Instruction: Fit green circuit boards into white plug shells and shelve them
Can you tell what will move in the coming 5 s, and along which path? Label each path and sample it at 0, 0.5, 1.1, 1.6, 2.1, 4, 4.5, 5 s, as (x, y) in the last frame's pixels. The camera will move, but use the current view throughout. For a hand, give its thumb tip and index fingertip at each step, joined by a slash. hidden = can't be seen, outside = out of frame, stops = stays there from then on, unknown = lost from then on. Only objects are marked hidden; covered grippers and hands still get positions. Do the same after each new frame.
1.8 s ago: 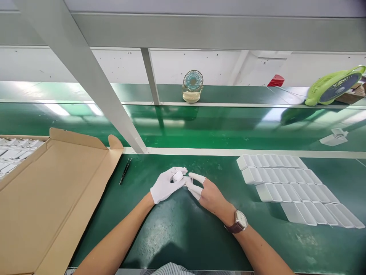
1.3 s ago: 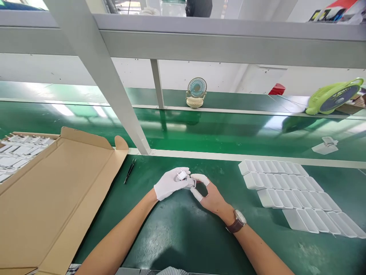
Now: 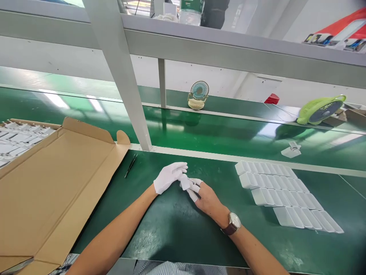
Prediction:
white plug shell with fitted board and pronged cap: (185, 183) (193, 186) (197, 175) (193, 173) (201, 170) (217, 135) stops
white plug shell: (245, 181) (245, 181) (245, 181) (245, 181) (245, 181) (245, 181) (245, 177) (218, 162)
left hand: (182, 172)/(186, 164) (187, 175)/(188, 174) (190, 184)/(186, 163) (191, 185)/(190, 166) (190, 182)/(185, 160) (202, 148)/(198, 143) (250, 183)/(253, 180) (226, 164)/(220, 164)
right hand: (190, 192)/(183, 183) (190, 191)/(184, 178) (196, 174)/(189, 170) (195, 175)/(187, 172) (193, 180)/(195, 172) (198, 179)/(197, 170) unknown

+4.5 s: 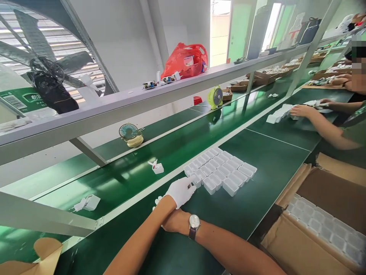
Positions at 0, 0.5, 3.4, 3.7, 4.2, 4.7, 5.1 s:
white plug shell: (195, 181) (168, 187) (144, 204) stops
left hand: (194, 188)/(196, 182) (168, 187)/(166, 190) (130, 231)/(137, 235) (132, 231)/(140, 235) (134, 227)/(143, 230) (140, 218)/(149, 220) (133, 207)/(131, 214)

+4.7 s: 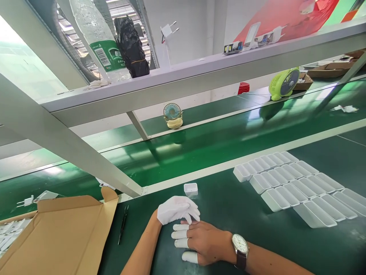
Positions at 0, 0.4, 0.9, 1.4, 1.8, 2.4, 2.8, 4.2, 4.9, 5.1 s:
white plug shell: (191, 189) (191, 189) (195, 185) (201, 181) (175, 181) (217, 202) (215, 183) stops
left hand: (188, 205)/(196, 209) (180, 190)/(176, 195) (194, 191)/(183, 175) (208, 183)/(201, 169) (176, 179)/(173, 172) (225, 214)/(223, 193) (245, 243)/(246, 199) (218, 205)/(207, 180) (173, 206)/(174, 194) (171, 199)/(173, 190)
right hand: (186, 261)/(175, 250) (186, 261)/(174, 247) (185, 260)/(178, 249) (185, 261)/(179, 250) (200, 203)/(195, 195) outside outside outside outside outside/(170, 270)

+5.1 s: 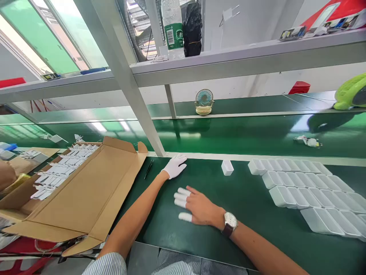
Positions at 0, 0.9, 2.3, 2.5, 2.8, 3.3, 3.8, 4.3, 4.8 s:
white plug shell: (228, 167) (228, 167) (228, 167) (228, 167) (228, 167) (225, 166) (188, 168) (192, 164) (192, 164)
green circuit board with wired white plug cap: (309, 141) (309, 141) hidden hidden hidden (234, 162) (219, 178) (211, 182) (217, 184)
left hand: (185, 163)/(188, 158) (199, 162)/(199, 160) (202, 152)/(206, 153) (202, 151)/(206, 154) (207, 158)/(208, 155) (227, 174)/(228, 159) (192, 172)/(188, 159) (196, 174)/(189, 160) (208, 186)/(211, 185)
right hand: (181, 215)/(176, 201) (191, 190)/(188, 187) unknown

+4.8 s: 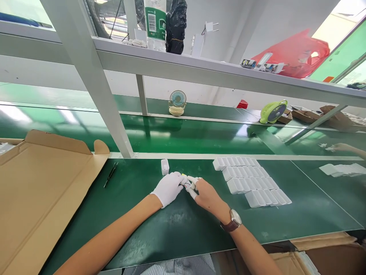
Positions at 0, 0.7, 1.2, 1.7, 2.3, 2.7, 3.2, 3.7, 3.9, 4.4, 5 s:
white plug shell: (165, 167) (165, 167) (165, 167) (166, 168) (168, 169) (171, 177) (172, 180) (173, 181) stops
green circuit board with wired white plug cap: (186, 183) (186, 180) (189, 183) (190, 183) (187, 173) (185, 176) (182, 180) (181, 181) stops
left hand: (181, 187)/(184, 186) (183, 185)/(186, 171) (186, 186)/(188, 183) (183, 176)/(179, 160) (172, 176)/(170, 162) (173, 184)/(174, 166) (174, 187)/(176, 170) (174, 186)/(179, 171) (174, 186)/(179, 171) (176, 185)/(180, 172) (177, 184)/(181, 178)
right hand: (191, 189)/(192, 189) (197, 184)/(194, 173) (199, 188)/(196, 182) (196, 193)/(194, 174) (191, 180)/(187, 166) (190, 183)/(187, 168) (186, 188)/(183, 172) (186, 187)/(182, 173) (185, 187)/(182, 173) (185, 187)/(182, 173) (180, 191)/(180, 173)

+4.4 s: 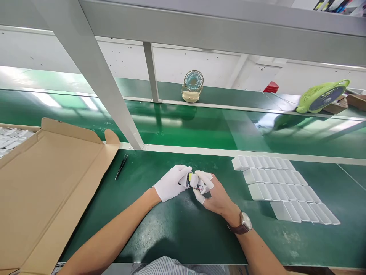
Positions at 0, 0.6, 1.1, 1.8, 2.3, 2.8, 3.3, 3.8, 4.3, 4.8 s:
green circuit board with wired white plug cap: (193, 180) (193, 182) (186, 175) (185, 173) (181, 174) (180, 171) (182, 172) (180, 176) (179, 176) (180, 172)
left hand: (188, 184)/(194, 171) (190, 184)/(195, 178) (187, 178)/(188, 164) (184, 170)/(182, 168) (182, 173)/(177, 169) (184, 174)/(181, 161) (186, 173)/(186, 165) (183, 176)/(183, 170) (182, 179)/(182, 170) (172, 163)/(177, 159)
right hand: (199, 189)/(196, 173) (192, 192)/(193, 173) (201, 185)/(196, 174) (192, 183)/(189, 172) (189, 187)/(184, 179) (190, 188)/(185, 181) (189, 186)/(182, 180) (187, 185)/(182, 173) stops

